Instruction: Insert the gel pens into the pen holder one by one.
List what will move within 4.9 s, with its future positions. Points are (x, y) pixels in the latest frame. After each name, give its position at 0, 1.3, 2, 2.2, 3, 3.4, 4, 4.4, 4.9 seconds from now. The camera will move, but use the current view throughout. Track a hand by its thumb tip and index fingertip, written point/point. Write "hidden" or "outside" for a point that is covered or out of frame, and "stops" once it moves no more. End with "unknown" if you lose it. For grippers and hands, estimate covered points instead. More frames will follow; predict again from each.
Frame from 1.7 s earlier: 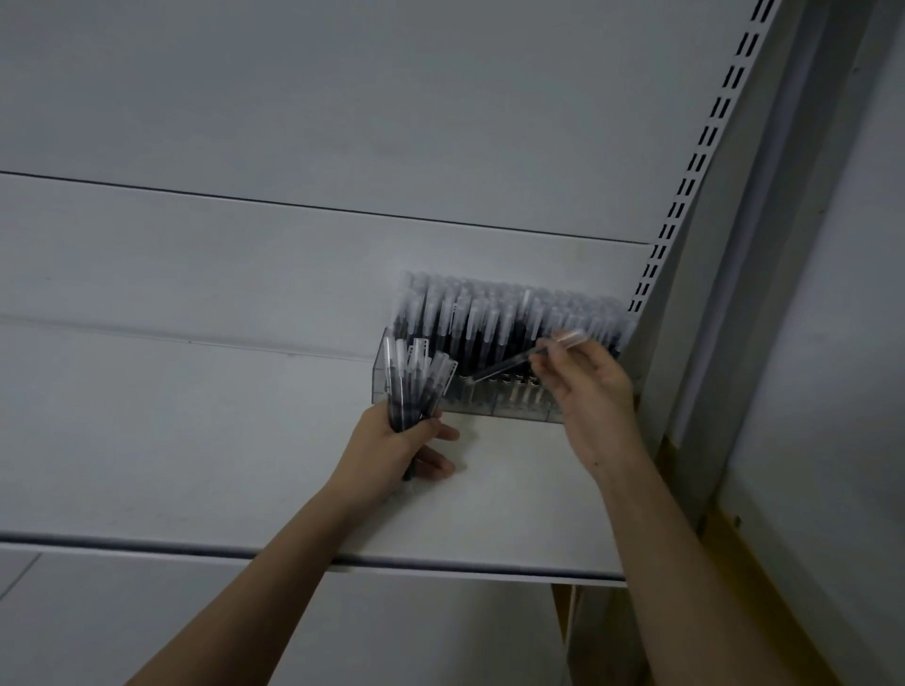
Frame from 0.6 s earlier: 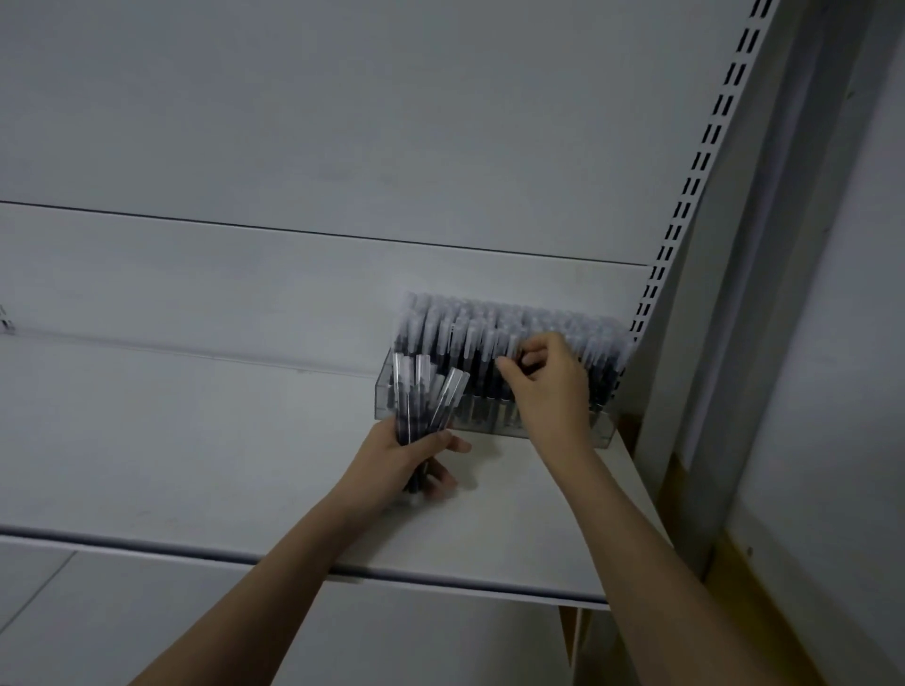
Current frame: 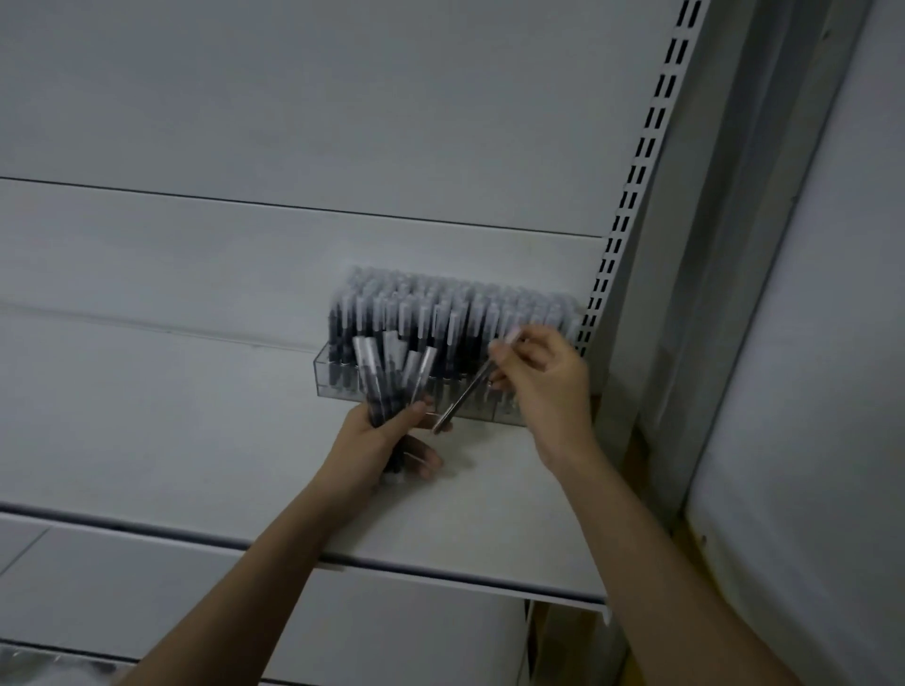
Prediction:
bunch of black gel pens: (392, 392) (403, 387) (403, 388) (407, 391) (400, 389) (405, 391) (414, 396) (402, 386) (412, 392)
black gel pen with clear cap: (478, 379) (472, 326) (467, 349) (463, 351) hidden hidden hidden hidden hidden
black gel pen with clear cap: hidden hidden hidden hidden (490, 329) (478, 351) hidden hidden hidden
black gel pen with clear cap: hidden hidden hidden hidden hidden hidden (437, 389) (503, 331) (503, 333)
left hand: (426, 405)/(435, 406) (417, 398)/(428, 410) (419, 405)/(427, 415) (421, 407)/(430, 403) (419, 409)/(427, 406) (422, 409)/(430, 407) (435, 413)/(451, 408) (419, 401)/(416, 413) (421, 400)/(426, 428)
right hand: (492, 346)/(508, 334) (469, 286)/(482, 270) (466, 321)/(471, 319) (466, 313)/(468, 300) (501, 288)/(508, 265) (482, 330)/(480, 312) (439, 374)/(448, 346) (517, 289)/(535, 258) (506, 299)/(520, 269)

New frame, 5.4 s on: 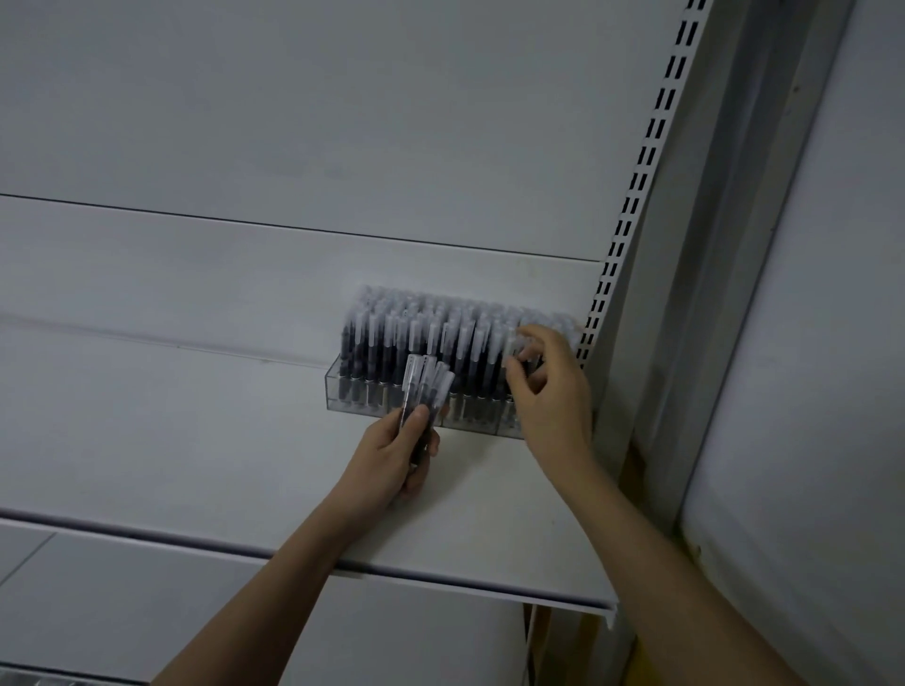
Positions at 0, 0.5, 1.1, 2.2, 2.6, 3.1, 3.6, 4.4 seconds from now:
black gel pen with clear cap: hidden (492, 385) (516, 375) hidden hidden hidden hidden hidden
black gel pen with clear cap: hidden hidden hidden (543, 358) (524, 374) hidden hidden hidden
black gel pen with clear cap: hidden hidden hidden hidden hidden (541, 380) (568, 356) hidden
black gel pen with clear cap: hidden hidden hidden hidden hidden (464, 407) (466, 412) (490, 414)
left hand: (427, 404)/(434, 443) (436, 419)/(449, 424) (438, 420)/(454, 425) (438, 423)/(460, 424) (445, 417)/(467, 420) (482, 423)/(498, 433) (477, 426)/(496, 443) (486, 426)/(509, 449)
right hand: (510, 358)/(517, 331) (520, 356)/(536, 338) (519, 359)/(519, 336) (555, 323)/(560, 298) (524, 360)/(530, 338) (568, 346)/(579, 327) (585, 316)/(584, 299) (492, 401)/(495, 381)

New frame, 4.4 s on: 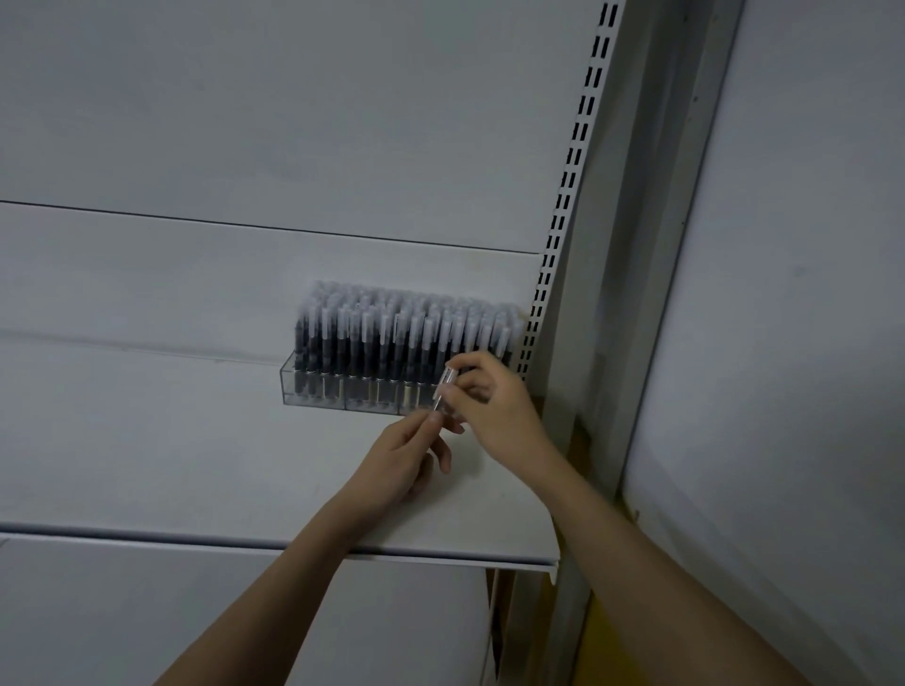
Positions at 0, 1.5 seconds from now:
black gel pen with clear cap: (440, 397) (507, 357)
left hand: (436, 409)/(459, 429) (477, 473)/(478, 444)
right hand: (441, 384)/(443, 366) (518, 326)/(511, 324)

